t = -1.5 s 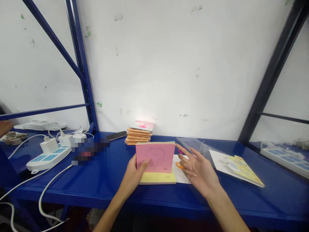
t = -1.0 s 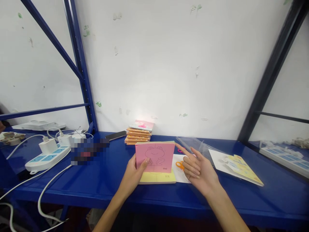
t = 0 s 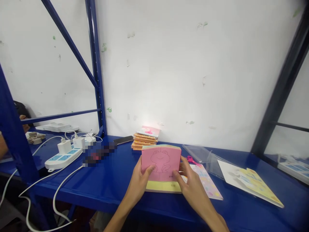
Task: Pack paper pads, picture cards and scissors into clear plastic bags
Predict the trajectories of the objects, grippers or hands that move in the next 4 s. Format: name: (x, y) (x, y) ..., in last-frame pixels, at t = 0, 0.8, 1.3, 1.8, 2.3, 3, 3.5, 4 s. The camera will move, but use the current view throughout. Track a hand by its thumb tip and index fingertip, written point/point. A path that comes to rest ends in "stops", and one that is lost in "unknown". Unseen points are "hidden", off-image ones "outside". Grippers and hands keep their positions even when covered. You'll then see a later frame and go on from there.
pink paper pad: (161, 163) (162, 162) (127, 153) (123, 159) (130, 157) (139, 158) (148, 162) (155, 158)
yellow picture card: (251, 182) (251, 182) (251, 182) (248, 177) (247, 174) (232, 159) (202, 155) (184, 147)
left hand: (154, 162)/(151, 151) (157, 165)/(158, 162) (126, 160)/(126, 154) (121, 164)/(123, 163) (130, 160)/(130, 156) (139, 159)/(138, 156) (146, 161)/(144, 156) (151, 159)/(151, 155)
right hand: (174, 168)/(174, 155) (172, 169)/(172, 160) (216, 156)/(212, 155) unknown

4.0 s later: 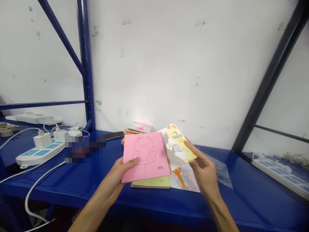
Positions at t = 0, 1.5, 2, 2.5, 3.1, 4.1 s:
pink paper pad: (145, 155) (152, 160) (148, 155) (131, 149) (131, 147) (132, 152)
yellow picture card: (178, 144) (162, 163) (153, 160) (140, 154) (145, 150) (144, 152)
clear plastic bag: (219, 171) (219, 171) (219, 171) (207, 166) (209, 162) (186, 161)
left hand: (141, 157)/(142, 153) (153, 164)/(149, 157) (147, 159)/(143, 151) (134, 153)/(131, 145) (135, 151)/(129, 142) (137, 151)/(130, 143)
right hand: (188, 158)/(186, 143) (160, 168)/(160, 160) (182, 164)/(181, 152) (222, 174)/(233, 185) (218, 167)/(226, 177) (203, 156)/(204, 170)

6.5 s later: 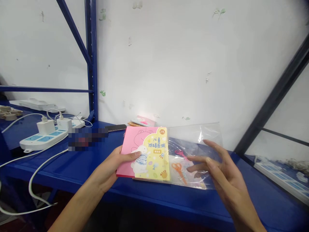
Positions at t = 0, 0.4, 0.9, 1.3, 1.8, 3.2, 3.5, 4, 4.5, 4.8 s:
clear plastic bag: (195, 156) (197, 156) (193, 156) (192, 156) (188, 156) (186, 152) (186, 154) (188, 157) (189, 157) (186, 159)
right hand: (209, 155)/(203, 140) (212, 157)/(207, 141) (203, 151)/(193, 149) (208, 148)/(195, 150) (202, 148)/(192, 151) (198, 147)/(191, 150) (198, 147)/(192, 149) (198, 148)/(192, 151) (198, 149)/(193, 152) (196, 150)/(192, 155)

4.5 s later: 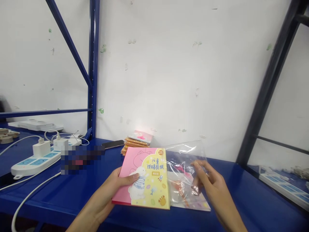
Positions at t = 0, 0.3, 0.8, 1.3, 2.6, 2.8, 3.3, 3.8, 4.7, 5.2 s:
pink paper pad: (141, 176) (139, 172) (138, 170) (139, 168) (190, 174) (174, 182) (131, 169) (148, 176) stops
yellow picture card: (152, 180) (148, 177) (148, 176) (148, 174) (169, 188) (164, 195) (129, 182) (148, 186) (149, 184) (149, 184)
clear plastic bag: (186, 174) (184, 176) (185, 176) (185, 175) (171, 206) (166, 200) (130, 170) (148, 175) stops
orange scissors: (181, 191) (181, 191) (181, 191) (181, 191) (181, 191) (181, 191) (181, 191) (178, 185) (160, 165) (161, 152)
left hand: (143, 173)/(142, 166) (140, 172)/(139, 161) (138, 175)/(138, 159) (138, 171)/(137, 156) (164, 191)/(163, 175) (164, 190)/(162, 173) (129, 160)/(125, 151) (145, 168)/(141, 163) (145, 163)/(144, 160) (146, 164)/(144, 159)
right hand: (194, 164)/(191, 167) (192, 166)/(190, 171) (191, 169)/(189, 178) (191, 171)/(191, 181) (182, 182)/(176, 178) (182, 178)/(174, 176) (188, 165)/(185, 166) (181, 187)/(186, 194) (160, 170)/(158, 168) (158, 155)/(165, 143)

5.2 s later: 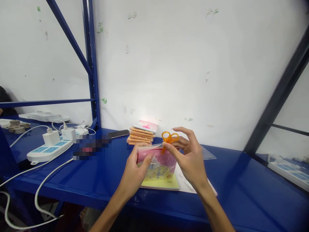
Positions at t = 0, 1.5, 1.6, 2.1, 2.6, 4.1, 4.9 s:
pink paper pad: (156, 163) (157, 164) (158, 162) (163, 167) (162, 167) (154, 134) (150, 123)
yellow picture card: (156, 170) (155, 171) (157, 171) (161, 174) (161, 173) (152, 140) (148, 125)
clear plastic bag: (156, 161) (157, 163) (158, 161) (163, 167) (162, 167) (154, 134) (150, 123)
orange scissors: (168, 139) (153, 175) (155, 175) (162, 179) (162, 178) (154, 144) hidden
left hand: (152, 152)/(150, 146) (151, 155)/(151, 147) (151, 155)/(151, 147) (155, 156)/(155, 153) (152, 154)/(153, 151) (104, 131)/(106, 130) (122, 147)/(124, 150)
right hand: (165, 143)/(172, 131) (176, 151)/(175, 145) (174, 155)/(178, 139) (183, 159)/(182, 158) (185, 159)/(181, 157) (166, 121)/(165, 123) (160, 123)/(163, 121)

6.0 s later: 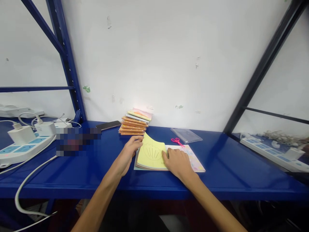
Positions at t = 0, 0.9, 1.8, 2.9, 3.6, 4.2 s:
yellow paper pad: (152, 155) (152, 155) (143, 142) (152, 144) (153, 145) (160, 146)
pink picture card: (192, 159) (192, 159) (185, 157) (201, 152) (183, 147) (182, 150)
left hand: (144, 142)/(145, 139) (132, 141)/(133, 138) (136, 144)/(137, 136) (143, 146)/(142, 136) (146, 145)/(145, 134) (153, 146)/(148, 133)
right hand: (164, 151)/(169, 156) (165, 151)/(168, 157) (191, 148)/(199, 157) (205, 145)/(210, 157) (186, 142)/(183, 150) (180, 145)/(179, 155)

